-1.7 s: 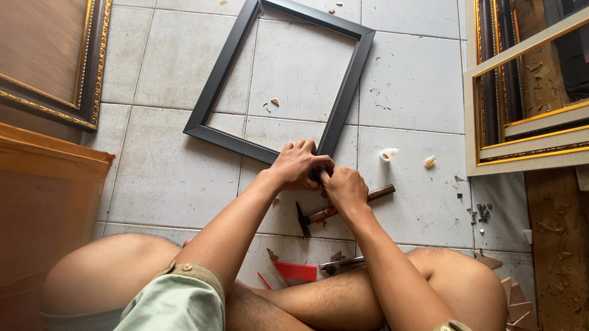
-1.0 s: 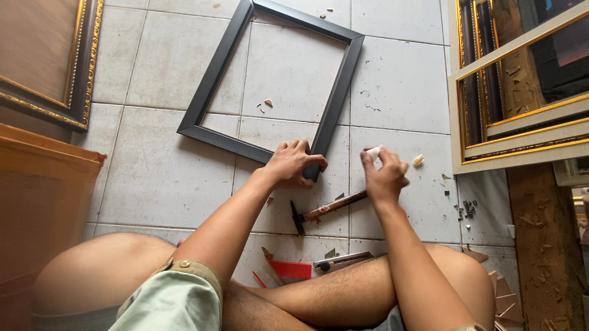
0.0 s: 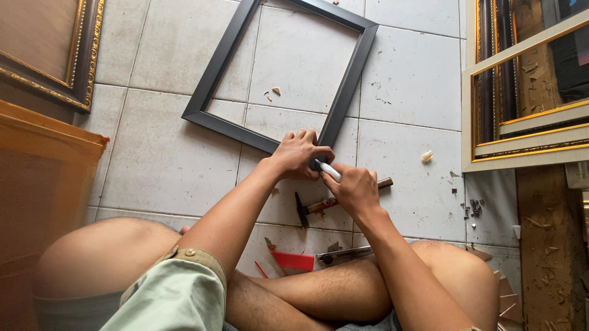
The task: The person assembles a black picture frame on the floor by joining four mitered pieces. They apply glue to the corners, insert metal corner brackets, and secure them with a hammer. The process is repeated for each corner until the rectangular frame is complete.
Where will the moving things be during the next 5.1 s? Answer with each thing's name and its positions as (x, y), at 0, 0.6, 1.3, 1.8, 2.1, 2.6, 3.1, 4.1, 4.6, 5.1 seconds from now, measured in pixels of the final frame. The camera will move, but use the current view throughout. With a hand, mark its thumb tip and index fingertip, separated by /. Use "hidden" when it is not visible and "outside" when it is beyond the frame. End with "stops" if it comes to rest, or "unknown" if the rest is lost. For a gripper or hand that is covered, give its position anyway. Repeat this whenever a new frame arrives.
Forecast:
small white glue bottle: (330, 171) (330, 171) (331, 174) (334, 179) (336, 182) (379, 147) stops
left hand: (316, 175)/(328, 160) (316, 175)/(326, 160) (316, 175)/(327, 159) (315, 175)/(327, 161) (315, 175)/(326, 162) (318, 177)/(325, 165) (321, 179)/(324, 170) (298, 179)/(295, 149) (298, 181)/(302, 155) (297, 181)/(303, 155)
right hand: (324, 172)/(330, 173) (324, 173)/(330, 175) (327, 176)/(333, 177) (330, 182)/(336, 183) (330, 184)/(335, 184) (369, 151)/(376, 143) (418, 152)/(427, 141) (456, 206)/(460, 198) (458, 210)/(467, 204) (443, 202)/(459, 199)

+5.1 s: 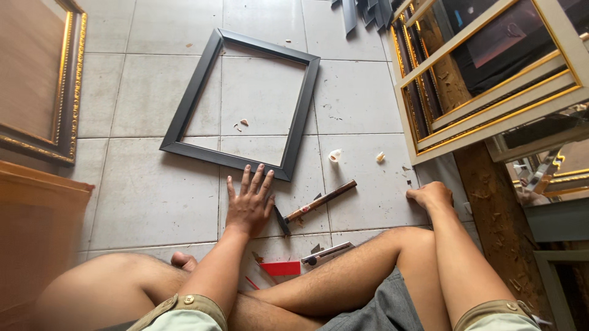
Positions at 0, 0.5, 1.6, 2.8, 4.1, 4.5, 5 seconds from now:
wooden-handled hammer: (317, 203) (317, 203) (317, 203) (307, 182) (303, 186) (301, 187) (331, 195)
small metal corner fastener: hidden (302, 174) (283, 167) hidden hidden hidden hidden
left hand: (272, 197)/(273, 172) (273, 197)/(278, 173) (273, 198)/(277, 172) (286, 205)/(288, 178) stops
right hand: (403, 196)/(417, 191) (302, 173)/(300, 171) (288, 168)/(279, 146) (306, 188)/(299, 167) (300, 189)/(289, 167) (299, 189)/(288, 167) (378, 188)/(377, 186)

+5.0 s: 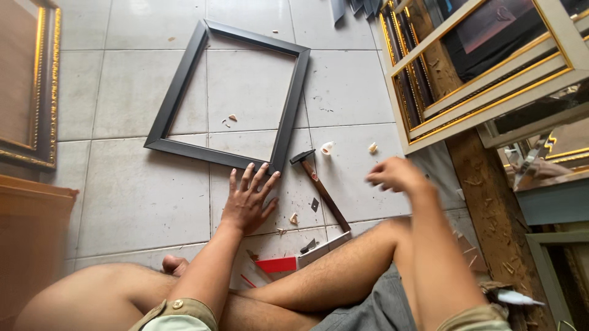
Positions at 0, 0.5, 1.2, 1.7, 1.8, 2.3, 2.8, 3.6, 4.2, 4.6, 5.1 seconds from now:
wooden-handled hammer: (321, 190) (321, 190) (321, 190) hidden hidden hidden hidden (319, 183) (301, 176) (294, 179) (294, 180)
small metal corner fastener: hidden hidden (303, 169) (270, 160) (270, 160) (270, 161) (272, 161) (273, 167) (273, 167) (273, 167) hidden
right hand: (369, 179)/(368, 178) (412, 184)/(410, 175) (308, 177)/(302, 171) (274, 165)/(272, 161) (275, 164)/(272, 160) (276, 164)/(274, 160) (276, 163)/(274, 161) (309, 185)/(317, 165) (293, 179)/(289, 155) (286, 180)/(281, 157) (286, 178)/(281, 155)

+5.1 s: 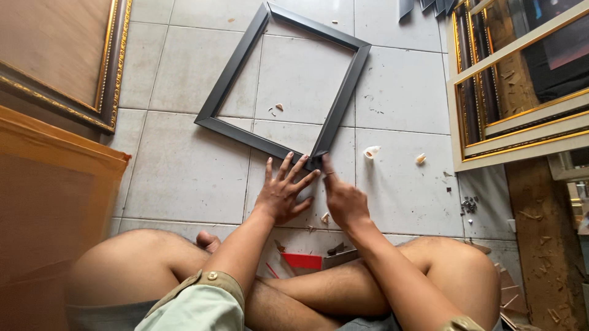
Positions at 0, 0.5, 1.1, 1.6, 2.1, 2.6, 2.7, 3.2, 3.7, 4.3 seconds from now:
black picture frame: (283, 86) (283, 86) (283, 86) (274, 105) (239, 99) (244, 91) (262, 87) (286, 96) (277, 98) (270, 99)
wooden-handled hammer: (332, 181) (329, 181) (332, 179) (339, 201) (340, 212) (324, 222) stops
left hand: (311, 200)/(319, 172) (312, 200)/(319, 171) (310, 198)/(317, 171) (306, 173)/(290, 168) (234, 158)/(229, 130) (278, 163)/(280, 136) (256, 161)/(257, 135) (305, 182)/(299, 165) (311, 180)/(302, 167) (315, 182)/(314, 161)
right hand: (326, 178)/(324, 153) (322, 178)/(318, 155) (324, 175)/(321, 151) (333, 205)/(339, 207) (336, 188)/(333, 196) (317, 200)/(315, 201) (323, 192)/(321, 191) (323, 164)/(324, 178) stops

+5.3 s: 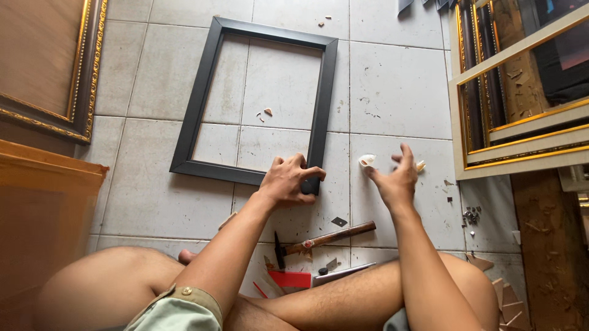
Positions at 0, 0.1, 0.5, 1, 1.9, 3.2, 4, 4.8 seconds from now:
small white glue bottle: (366, 163) (369, 158) (327, 196) (326, 193) (325, 190) (334, 198) (370, 165) (370, 165)
right hand: (368, 168)/(404, 146) (366, 160)/(374, 156) (323, 202)/(328, 195) (321, 198)/(324, 191) (321, 195)/(323, 189) (331, 204)/(331, 199) (330, 190)/(346, 177) (366, 173)/(354, 185)

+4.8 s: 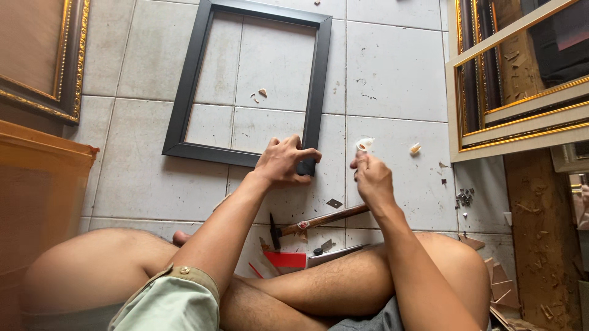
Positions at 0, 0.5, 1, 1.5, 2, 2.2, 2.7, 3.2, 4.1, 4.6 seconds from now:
black picture frame: (250, 85) (254, 85) (262, 81) (275, 76) stops
wooden-handled hammer: (318, 221) (318, 221) (318, 221) (318, 221) (318, 221) (318, 221) (318, 221) (318, 221) (322, 193) (325, 172)
small metal corner fastener: hidden hidden hidden hidden hidden (413, 178) (297, 147) (296, 157) hidden hidden
left hand: (306, 177)/(317, 159) (322, 174)/(316, 175) (296, 176)/(287, 155) (287, 175)/(286, 152) (287, 178)/(289, 152) (288, 178)/(287, 153) (290, 175)/(287, 154) (289, 175)/(286, 154) (285, 181)/(292, 169) (289, 184)/(301, 172)
right hand: (362, 154)/(350, 166) (350, 160)/(340, 173) (480, 191)/(482, 185) (454, 189)/(462, 186) (455, 190)/(460, 188) (412, 182)/(414, 173) (305, 150)/(297, 145) (302, 158)/(299, 128) (322, 207)/(321, 195) (323, 177)/(314, 150)

